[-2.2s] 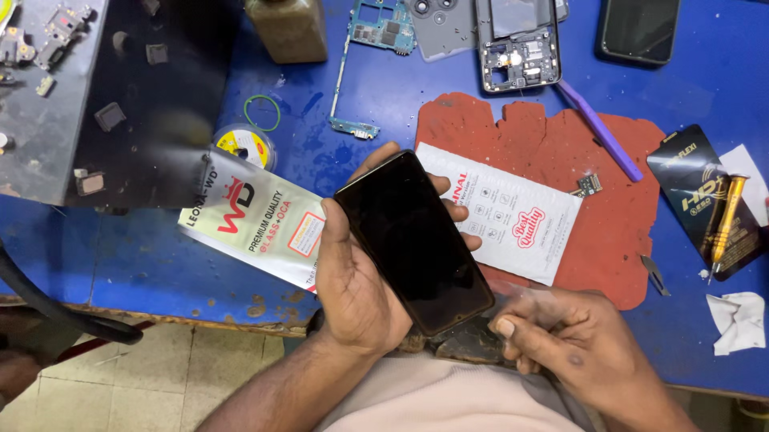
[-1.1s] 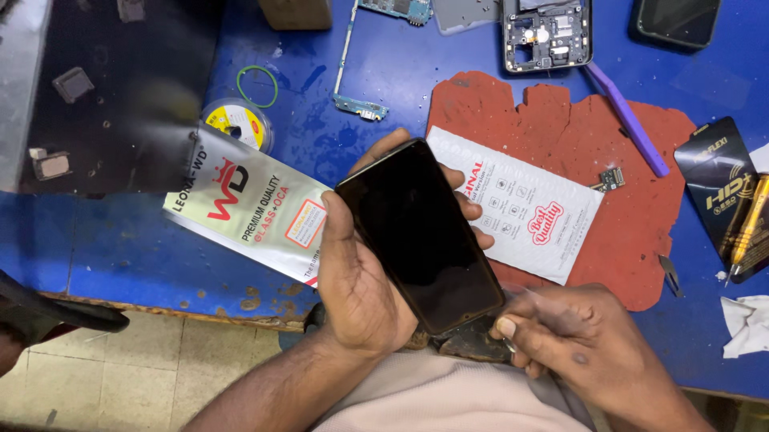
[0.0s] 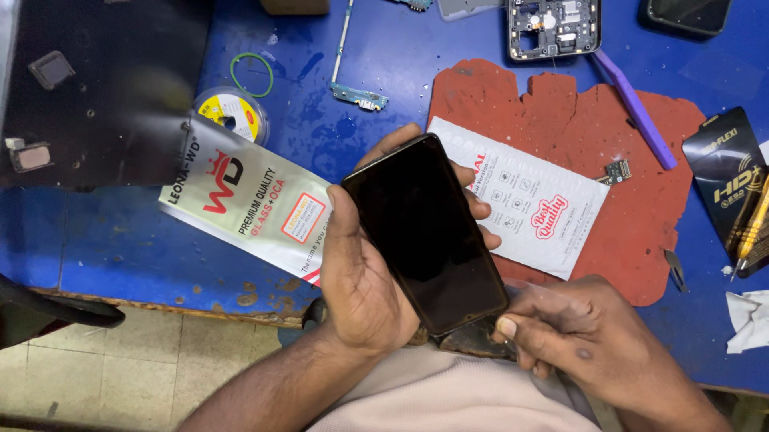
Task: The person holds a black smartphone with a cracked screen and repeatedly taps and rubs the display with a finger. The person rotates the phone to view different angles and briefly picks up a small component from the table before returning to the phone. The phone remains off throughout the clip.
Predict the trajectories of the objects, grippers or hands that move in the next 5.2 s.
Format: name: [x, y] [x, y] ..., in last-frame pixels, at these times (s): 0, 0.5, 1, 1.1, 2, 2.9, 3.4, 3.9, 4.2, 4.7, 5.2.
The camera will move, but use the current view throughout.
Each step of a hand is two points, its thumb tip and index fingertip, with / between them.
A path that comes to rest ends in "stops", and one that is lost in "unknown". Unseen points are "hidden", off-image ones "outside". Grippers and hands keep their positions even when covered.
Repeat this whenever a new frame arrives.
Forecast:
left hand: [321, 188]/[415, 140] [332, 190]/[428, 146] [339, 190]/[429, 156] [339, 194]/[425, 162] [330, 189]/[422, 153] [319, 189]/[414, 148] [327, 184]/[421, 147] [330, 191]/[425, 155] [324, 190]/[421, 148] [327, 191]/[424, 149] [332, 195]/[425, 158]
right hand: [513, 329]/[502, 334] [538, 332]/[531, 321] [513, 329]/[510, 329] [506, 331]/[505, 332] [510, 334]/[516, 347] [529, 335]/[518, 303] [514, 324]/[511, 259] [512, 330]/[508, 255] [510, 334]/[502, 257] [510, 331]/[499, 256] [509, 338]/[498, 260]

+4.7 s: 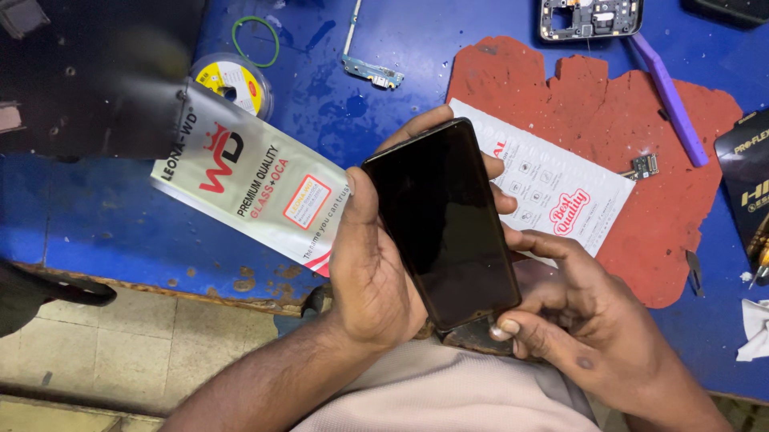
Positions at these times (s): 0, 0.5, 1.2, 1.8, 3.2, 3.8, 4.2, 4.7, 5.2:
black smartphone: [441, 224] [445, 229] [444, 223] [446, 223] [457, 240] [456, 234] [455, 232] [459, 226] [473, 240]
thin clear plastic card: [526, 304] [529, 309] [533, 309] [536, 307] [555, 312] [550, 310] [544, 293] [547, 302] [549, 324]
left hand: [341, 168]/[444, 129] [346, 172]/[444, 138] [344, 173]/[444, 128] [344, 164]/[443, 131] [352, 175]/[458, 131] [352, 174]/[454, 134] [352, 174]/[454, 131] [351, 167]/[451, 130] [386, 157]/[493, 133]
right hand: [515, 321]/[509, 245] [514, 328]/[507, 250] [518, 331]/[510, 249] [550, 309]/[543, 269] [538, 335]/[528, 337] [537, 333]/[525, 333] [531, 333]/[520, 336] [532, 324]/[524, 324] [543, 329]/[526, 271]

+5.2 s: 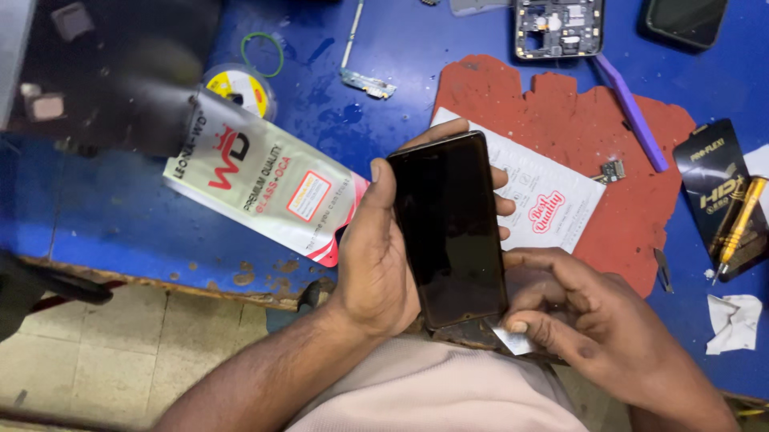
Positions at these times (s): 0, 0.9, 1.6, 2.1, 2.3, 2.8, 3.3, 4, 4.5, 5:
black smartphone: [447, 230] [444, 226] [437, 228] [439, 233] [431, 221] [437, 226] [428, 220] [462, 193] [476, 162] [527, 160]
thin clear plastic card: [523, 318] [521, 307] [515, 306] [517, 310] [511, 303] [513, 306] [507, 305] [703, 268] [679, 301] [731, 192]
left hand: [369, 154]/[464, 136] [365, 157]/[459, 137] [361, 165]/[453, 149] [362, 162]/[458, 144] [353, 154]/[449, 137] [360, 162]/[454, 144] [352, 159]/[440, 138] [340, 114]/[392, 31] [370, 112]/[386, 97] [415, 121]/[431, 106]
right hand: [517, 322]/[502, 269] [506, 321]/[498, 248] [492, 327]/[486, 252] [491, 335]/[481, 265] [482, 327]/[471, 257] [486, 331]/[474, 262] [485, 322]/[474, 252] [683, 295]/[735, 277] [674, 311]/[682, 307] [663, 238]/[697, 213]

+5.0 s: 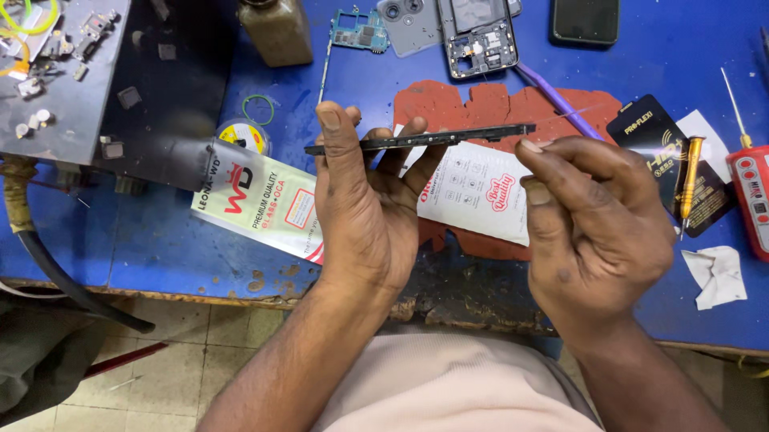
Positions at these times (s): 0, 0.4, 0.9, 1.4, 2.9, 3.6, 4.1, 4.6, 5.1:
black smartphone: [421, 139] [423, 139] [428, 135] [426, 148] [421, 151] [402, 187] [401, 185] [393, 184] [297, 154]
thin clear plastic card: [553, 132] [557, 121] [562, 112] [554, 130] [565, 142] [488, 257] [485, 259] [490, 254] [468, 49]
left hand: [323, 119]/[356, 117] [324, 119]/[359, 116] [332, 119]/[363, 115] [340, 123]/[365, 122] [321, 120]/[357, 104] [310, 139]/[366, 86] [324, 137]/[390, 95] [314, 133]/[394, 100] [187, 129]/[264, 66]
right hand: [528, 176]/[533, 150] [521, 177]/[529, 153] [523, 174]/[532, 138] [559, 153]/[548, 151] [548, 198]/[547, 187] [488, 274]/[472, 211] [484, 284]/[473, 214] [489, 264]/[473, 205] [476, 35]/[470, 30]

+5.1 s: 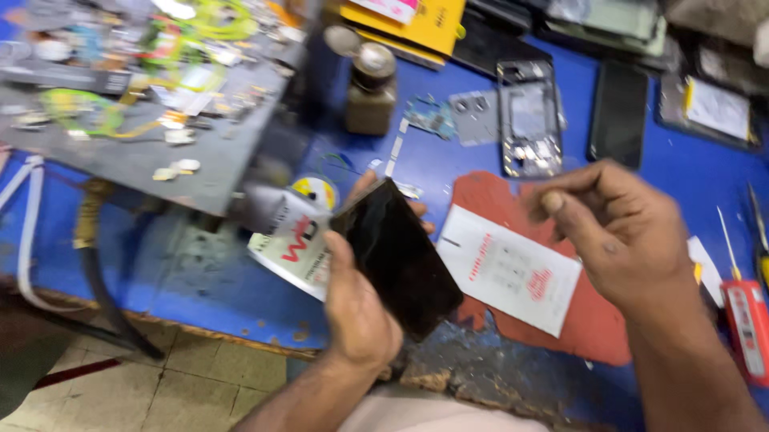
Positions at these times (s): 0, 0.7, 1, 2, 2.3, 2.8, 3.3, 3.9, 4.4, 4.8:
black smartphone: [395, 259] [367, 277] [368, 280] [373, 280] [373, 280] [376, 279] [376, 281] [407, 274] [410, 279] [413, 277]
thin clear plastic card: [541, 202] [358, 74] [357, 76] [353, 77] [352, 76] [353, 71] [391, 65] [513, 306] [507, 310] [506, 306]
left hand: [321, 231]/[373, 176] [295, 248]/[358, 200] [295, 250]/[358, 201] [306, 248]/[365, 203] [307, 248]/[367, 204] [312, 245]/[369, 203] [308, 248]/[366, 200] [327, 246]/[390, 196] [327, 254]/[389, 203] [333, 252]/[395, 204]
right hand: [550, 195]/[544, 188] [384, 99]/[355, 77] [377, 100]/[352, 80] [374, 101]/[349, 80] [375, 103]/[348, 81] [378, 85]/[357, 67] [426, 79]/[409, 59] [519, 315]/[540, 287] [512, 325]/[532, 297] [507, 326]/[526, 296]

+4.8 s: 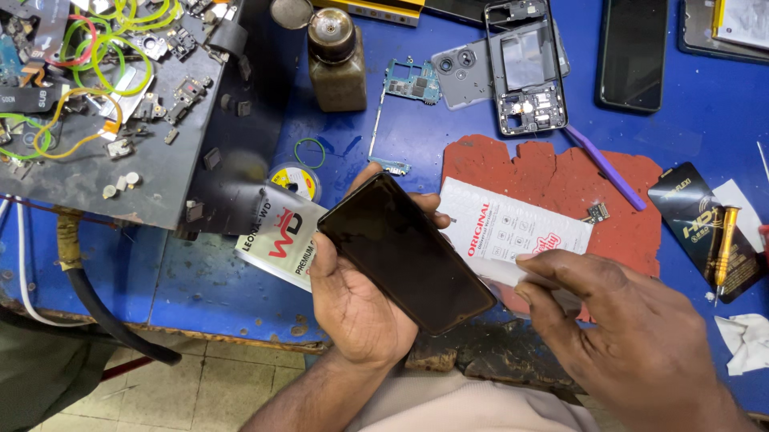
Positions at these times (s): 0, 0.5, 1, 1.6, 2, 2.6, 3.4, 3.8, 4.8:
thin clear plastic card: [519, 275] [507, 289] [501, 310] [495, 316] [496, 323] [505, 309] [520, 313] stops
left hand: [310, 235]/[378, 170] [321, 232]/[392, 171] [327, 229]/[397, 174] [332, 234]/[398, 182] [333, 235]/[398, 184] [313, 233]/[382, 189] [338, 234]/[402, 189] [338, 234]/[402, 187] [334, 236]/[396, 195]
right hand: [522, 297]/[542, 261] [505, 307]/[495, 234] [498, 329]/[475, 244] [490, 334]/[473, 249] [492, 341]/[471, 266] [509, 328]/[500, 333] [506, 338]/[500, 346] [504, 344]/[504, 358] [497, 341]/[503, 360]

